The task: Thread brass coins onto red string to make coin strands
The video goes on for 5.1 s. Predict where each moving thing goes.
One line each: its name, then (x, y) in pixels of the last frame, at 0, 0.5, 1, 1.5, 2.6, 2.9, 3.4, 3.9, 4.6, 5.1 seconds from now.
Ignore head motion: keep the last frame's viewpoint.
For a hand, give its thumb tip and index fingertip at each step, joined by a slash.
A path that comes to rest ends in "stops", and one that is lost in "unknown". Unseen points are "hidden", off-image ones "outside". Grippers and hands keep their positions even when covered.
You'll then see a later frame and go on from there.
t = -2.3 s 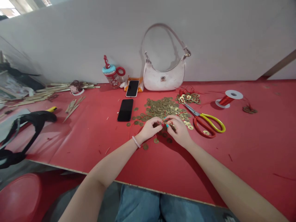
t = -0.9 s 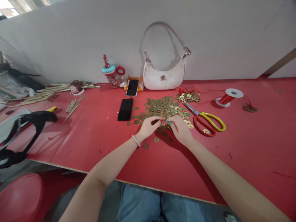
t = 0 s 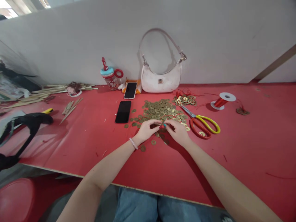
red string with threaded brass coins: (162, 127) (162, 126) (163, 126) (163, 128) (159, 126) (156, 126) (157, 129) (155, 127) (155, 126) (154, 128)
left hand: (160, 127)/(162, 124) (160, 126)/(162, 124) (159, 126)/(162, 125) (161, 129)/(163, 128) (156, 122)/(157, 120) (153, 120)/(154, 119) stops
right hand: (166, 125)/(163, 125) (166, 126)/(162, 125) (166, 126)/(162, 125) (166, 125)/(163, 125) (165, 125)/(162, 114) (169, 124)/(166, 121) (175, 122)/(173, 123) (164, 129)/(162, 125) (168, 122)/(167, 126) (160, 133)/(162, 138)

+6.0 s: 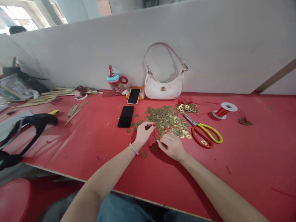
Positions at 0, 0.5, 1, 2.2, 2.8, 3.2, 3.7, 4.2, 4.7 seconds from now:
red string with threaded brass coins: (156, 134) (156, 134) (157, 132) (164, 135) (165, 134) (162, 132) (158, 131) stops
left hand: (154, 126)/(155, 125) (155, 128)/(156, 126) (156, 128)/(157, 127) (162, 138)/(166, 138) (163, 136)/(165, 136) (160, 131)/(160, 131) (156, 127)/(157, 125) stops
right hand: (159, 140)/(163, 146) (159, 138)/(163, 144) (161, 135)/(161, 136) (174, 124)/(175, 123) (170, 126)/(170, 126) (165, 130)/(166, 124) (165, 135)/(161, 125) (165, 138)/(158, 126) (165, 135)/(158, 125)

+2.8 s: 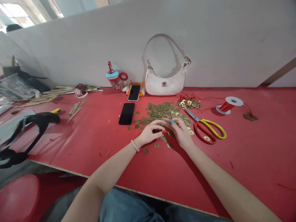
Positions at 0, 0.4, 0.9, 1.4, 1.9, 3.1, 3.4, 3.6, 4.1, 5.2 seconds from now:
red string with threaded brass coins: (166, 130) (163, 129) (160, 127) (159, 127) (159, 128) (165, 132) (166, 134) (166, 134) (163, 130) (163, 130)
left hand: (165, 133)/(166, 133) (162, 128)/(162, 127) (158, 124)/(159, 122) (157, 123)/(159, 121) (158, 125)/(160, 123) (164, 133)/(167, 133) (166, 136)/(168, 137) (166, 136)/(168, 136) (162, 129)/(163, 129) (162, 130)/(162, 129)
right hand: (172, 122)/(172, 122) (166, 127)/(167, 120) (166, 132)/(163, 122) (167, 135)/(159, 123) (167, 132)/(159, 122) (168, 127)/(165, 127) (169, 127)/(165, 127) (169, 127)/(166, 127) (167, 130)/(167, 129) (166, 131)/(166, 132)

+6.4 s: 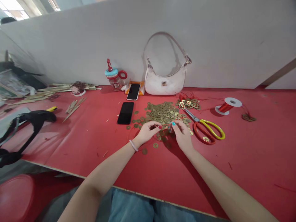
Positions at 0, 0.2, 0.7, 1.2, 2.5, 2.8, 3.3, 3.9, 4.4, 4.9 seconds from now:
red string with threaded brass coins: (164, 129) (157, 129) (161, 129) (163, 130) (164, 131) (163, 131) (162, 130) (166, 132) (160, 132) (157, 129)
left hand: (161, 127)/(162, 127) (157, 123)/(158, 122) (159, 130)/(162, 128) (160, 129)/(161, 128) (161, 130)/(164, 129) (161, 130)/(164, 129) (159, 128)/(162, 127) (165, 135)/(167, 135) (160, 126)/(161, 126) (156, 124)/(157, 122)
right hand: (172, 124)/(170, 125) (161, 135)/(160, 132) (166, 130)/(161, 130) (167, 129)/(164, 129) (167, 130)/(164, 129) (166, 130)/(163, 130) (166, 130)/(162, 130) (169, 127)/(167, 129) (162, 134)/(160, 135) (167, 130)/(162, 126)

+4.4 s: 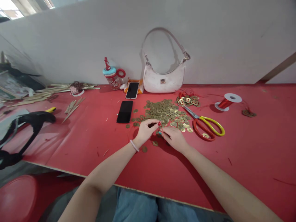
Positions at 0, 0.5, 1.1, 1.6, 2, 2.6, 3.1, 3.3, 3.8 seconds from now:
left hand: (159, 124)/(161, 123) (155, 121)/(156, 120) (153, 119)/(154, 118) (154, 121)/(155, 119) (156, 122)/(157, 121) stops
right hand: (162, 132)/(159, 133) (167, 127)/(161, 124) (171, 123)/(167, 130) (158, 139)/(159, 147) (156, 142)/(168, 146) (155, 140)/(164, 147) stops

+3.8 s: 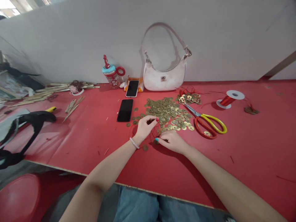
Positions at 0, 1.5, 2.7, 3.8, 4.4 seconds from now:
red string with threaded brass coins: (156, 130) (156, 129) (157, 128) (163, 128) (163, 129)
left hand: (157, 120)/(158, 119) (156, 119)/(157, 118) (157, 120)/(158, 119) (162, 128)/(164, 127) (163, 129)/(165, 129)
right hand: (156, 138)/(166, 145) (158, 136)/(165, 144) (157, 134)/(164, 141) (165, 126)/(163, 125) (166, 127)/(166, 126)

